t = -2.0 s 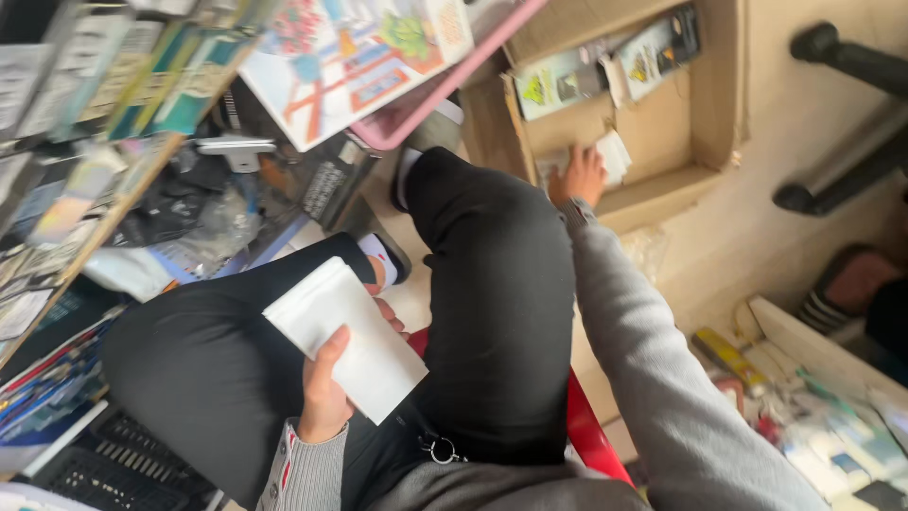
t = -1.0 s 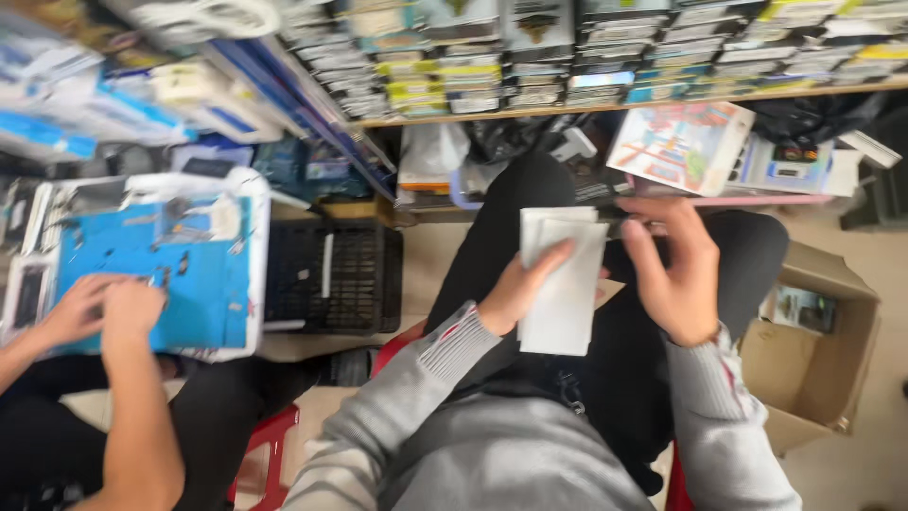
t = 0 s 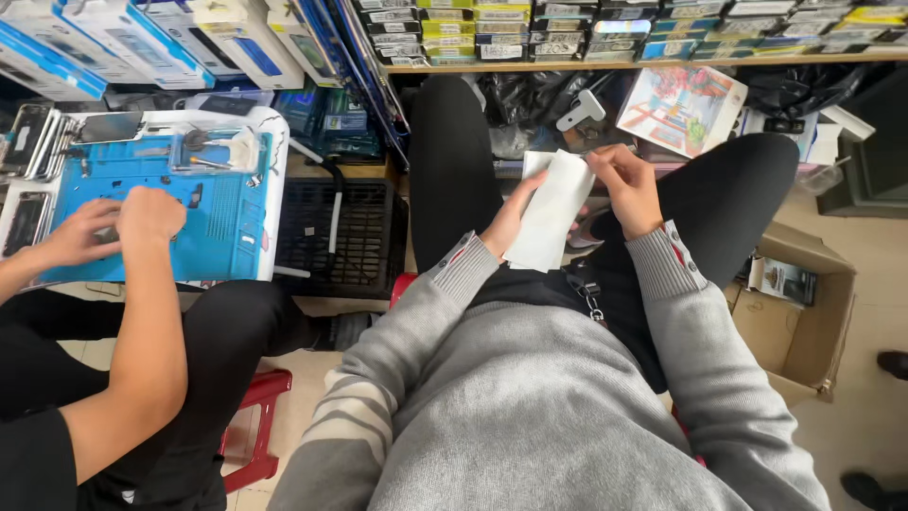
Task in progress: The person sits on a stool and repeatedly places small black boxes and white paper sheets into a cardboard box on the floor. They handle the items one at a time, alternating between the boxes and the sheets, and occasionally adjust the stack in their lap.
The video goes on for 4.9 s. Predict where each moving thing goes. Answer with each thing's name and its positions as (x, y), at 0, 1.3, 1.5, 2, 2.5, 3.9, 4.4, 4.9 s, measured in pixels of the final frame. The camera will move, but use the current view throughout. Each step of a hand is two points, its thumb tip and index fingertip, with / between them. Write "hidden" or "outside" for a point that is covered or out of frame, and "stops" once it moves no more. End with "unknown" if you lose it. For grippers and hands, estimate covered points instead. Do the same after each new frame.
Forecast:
stack of white paper sleeves: (539, 213) (539, 205) (543, 205) (547, 218) (541, 216) (509, 183) (537, 206) (534, 205)
black screen protector with gold print: (587, 156) (662, 140) (607, 159) (584, 171) (569, 160) (535, 130) (561, 152) (561, 151)
left hand: (540, 176)/(580, 186) (535, 163)/(576, 179) (534, 161)/(579, 177) (548, 164)/(588, 183) (536, 157)/(573, 170) (499, 144)/(539, 144) (528, 150)/(563, 162) (527, 151)/(566, 166)
right hand: (594, 160)/(591, 169) (715, 128)/(707, 120) (649, 134)/(642, 126) (614, 146)/(620, 130) (565, 182)/(569, 136) (537, 210)/(524, 180) (580, 177)/(580, 147) (579, 169)/(585, 130)

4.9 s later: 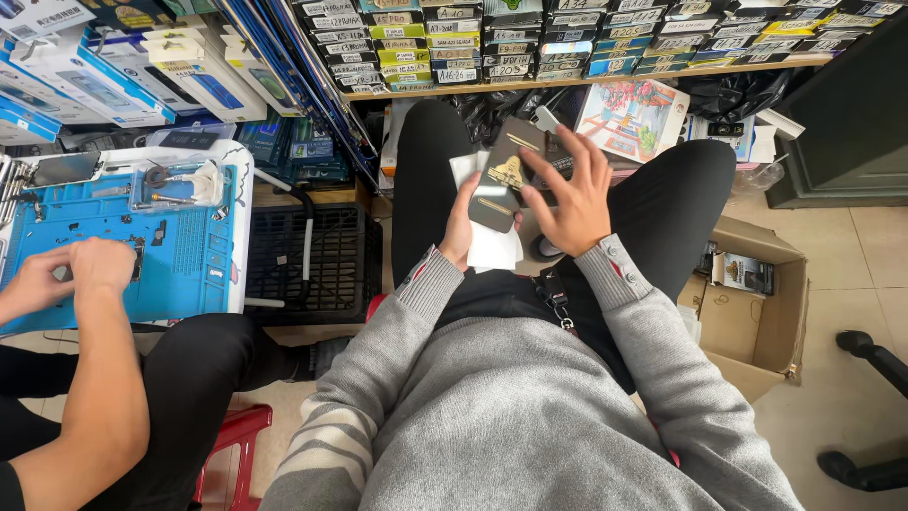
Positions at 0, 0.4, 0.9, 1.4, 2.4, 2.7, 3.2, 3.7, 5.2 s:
stack of white paper sleeves: (487, 227) (465, 210) (487, 225) (493, 232) (492, 237) (498, 240) (485, 224) (479, 221) (494, 196)
black screen protector with gold print: (506, 173) (478, 153) (507, 171) (516, 180) (519, 183) (523, 192) (505, 173) (495, 168) (587, 139)
left hand: (474, 175)/(515, 187) (445, 168)/(483, 167) (470, 174)/(502, 173) (483, 175)/(527, 181) (487, 179)/(528, 187) (494, 182)/(532, 193) (472, 176)/(505, 174) (460, 172)/(492, 168) (522, 209)/(520, 198)
right hand: (525, 191)/(526, 152) (493, 236)/(484, 203) (522, 205)/(523, 176) (552, 185)/(561, 145) (550, 184)/(561, 142) (538, 192)/(550, 144) (495, 235)/(487, 195) (509, 224)/(499, 191) (613, 149)/(607, 146)

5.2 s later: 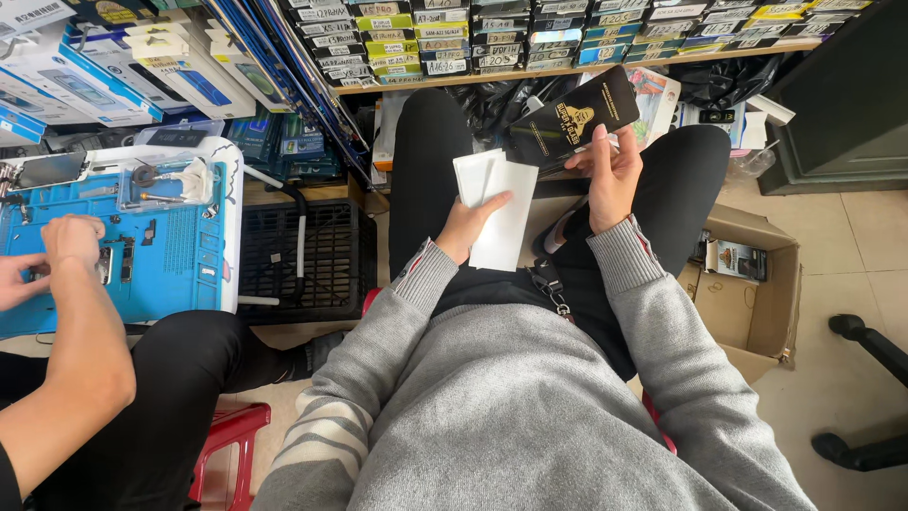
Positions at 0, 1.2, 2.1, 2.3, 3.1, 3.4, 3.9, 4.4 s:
stack of white paper sleeves: (480, 185) (484, 184) (477, 180) (478, 178) (480, 177) (472, 173) (465, 173) (471, 182)
white paper sleeve: (505, 216) (504, 215) (505, 214) (505, 215) (508, 217) (504, 216) (498, 212) (520, 184)
black screen protector with gold print: (573, 121) (572, 119) (562, 128) (565, 128) (540, 149) (521, 154) hidden hidden
left hand: (508, 197)/(507, 186) (512, 202)/(509, 190) (507, 190)/(507, 184) (507, 189)/(507, 185) (510, 192)/(511, 182) (503, 185)/(507, 179) (496, 179)/(500, 176) (504, 189)/(505, 176)
right hand: (601, 130)/(595, 127) (599, 130)/(595, 124) (591, 133)/(591, 139) (587, 133)/(580, 134) (565, 143)/(571, 113) (545, 158)/(537, 141) (520, 187)/(518, 164) (542, 163)/(543, 151)

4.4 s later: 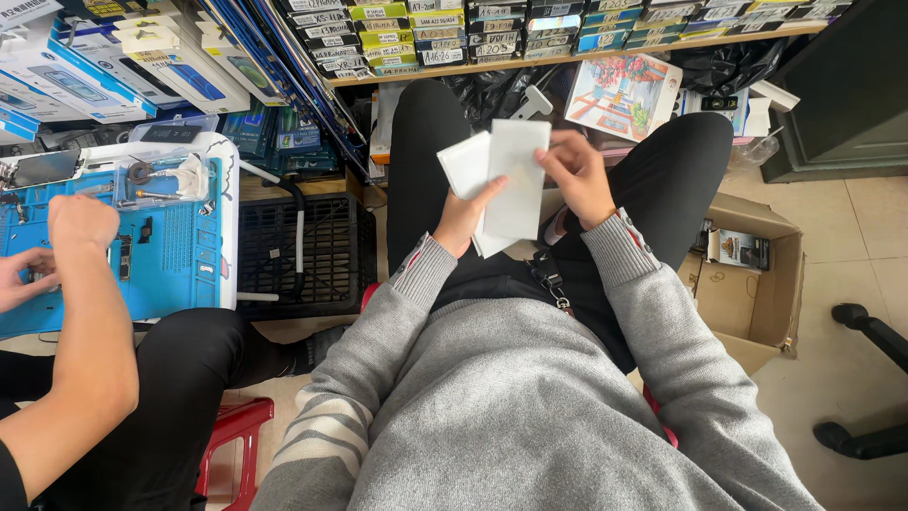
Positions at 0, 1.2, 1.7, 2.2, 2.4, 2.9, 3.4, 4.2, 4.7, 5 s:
stack of white paper sleeves: (468, 176) (475, 197) (479, 195) (490, 198) (491, 198) (496, 203) (501, 204) (500, 203) (507, 206) (498, 200)
white paper sleeve: (516, 179) (815, 201) (736, 276) (688, 297) stops
black screen protector with gold print: hidden hidden hidden hidden hidden hidden (547, 144) (554, 144) (606, 120) (568, 150)
white paper sleeve: hidden hidden hidden hidden hidden (501, 202) (512, 203) (516, 192) (518, 206) (504, 200)
left hand: (502, 183)/(503, 170) (483, 172)/(502, 167) (489, 171)/(505, 168) (492, 168)/(518, 169) (501, 169)/(522, 169) (506, 170)/(526, 174) (501, 164)/(539, 178) (506, 167)/(543, 182) (509, 170)/(542, 186) (487, 158)/(526, 171)
right hand: (540, 156)/(541, 144) (775, 217)/(782, 213) (711, 284)/(714, 286) (756, 201)/(765, 206) (762, 101)/(765, 98) (522, 169)/(528, 158) (546, 154)/(550, 164) (562, 143)/(558, 144) (656, 107)/(642, 107) (610, 118)/(605, 117)

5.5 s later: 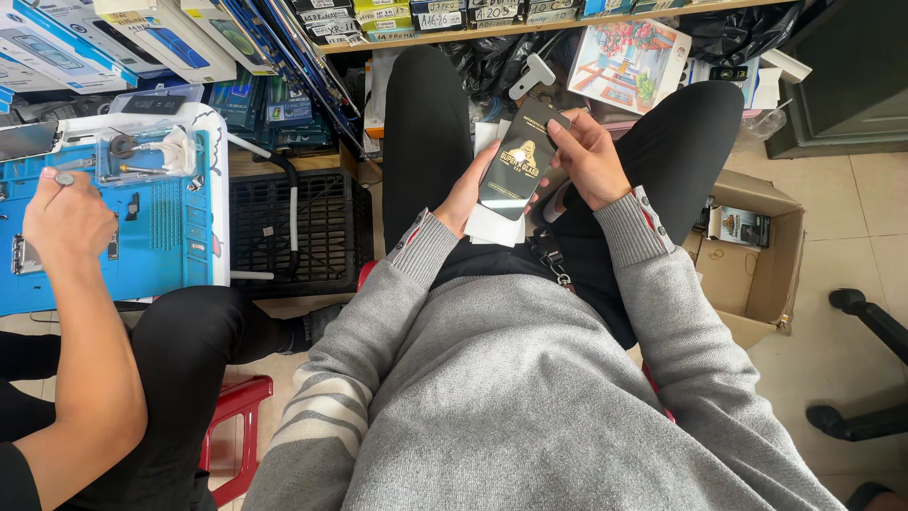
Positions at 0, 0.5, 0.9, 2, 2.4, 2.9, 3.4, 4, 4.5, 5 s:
stack of white paper sleeves: (495, 206) (493, 200) (476, 190) (491, 201) (482, 191) (459, 176) (478, 186) (488, 195) (470, 184) (457, 179)
black screen protector with gold print: (522, 159) (518, 155) (495, 139) (512, 152) (495, 139) (467, 120) (489, 127) (507, 148) (480, 126) (465, 120)
left hand: (493, 141)/(536, 155) (491, 140)/(525, 153) (463, 133)/(496, 131) (486, 139)/(524, 148) (466, 131)/(499, 133) (438, 120)/(482, 122) (455, 126)/(490, 122) (479, 134)/(523, 142) (447, 124)/(484, 122) (432, 121)/(477, 121)
right hand: (556, 125)/(552, 126) (516, 152)/(532, 93) (486, 193)/(477, 151) (531, 139)/(531, 105) (513, 160)/(503, 129) (493, 190)/(469, 176) (504, 172)/(493, 147) (536, 140)/(538, 98) (500, 174)/(492, 138) (490, 199)/(478, 174)

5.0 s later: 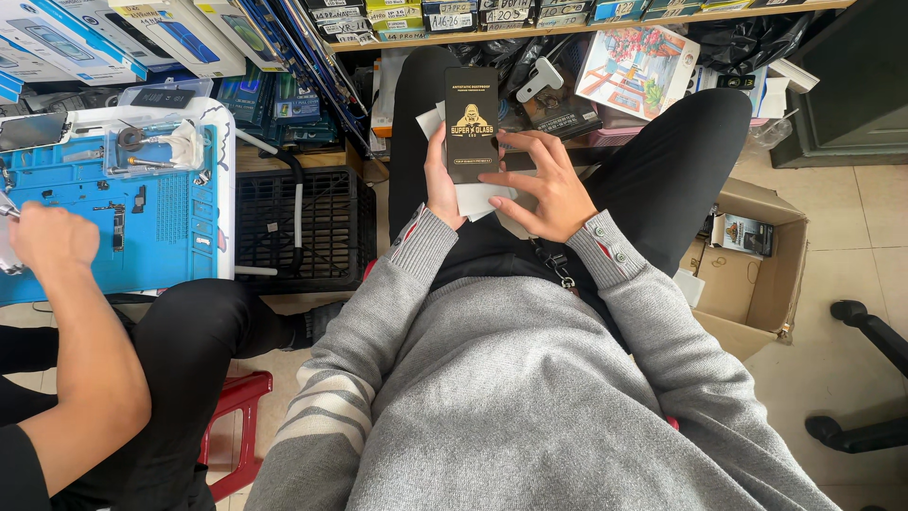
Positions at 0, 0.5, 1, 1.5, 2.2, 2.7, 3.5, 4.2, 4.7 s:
stack of white paper sleeves: (463, 182) (479, 187) (492, 197) (476, 187) (473, 186) (497, 202) (494, 156) stops
black screen protector with gold print: (472, 124) (487, 131) (509, 148) (486, 131) (481, 126) (521, 150) (613, 89) (599, 92) (589, 100)
left hand: (439, 124)/(484, 125) (455, 129)/(495, 127) (478, 135)/(525, 146) (451, 128)/(491, 126) (448, 128)/(490, 127) (489, 137)/(538, 149) (525, 175)/(525, 164) (520, 165)/(521, 159) (519, 163)/(520, 155)
right hand: (495, 204)/(484, 178) (510, 175)/(510, 146) (543, 143)/(555, 102) (508, 185)/(502, 159) (505, 188)/(502, 163) (553, 134)/(553, 125) (652, 99)/(655, 94) (636, 99)/(642, 93) (628, 98)/(630, 93)

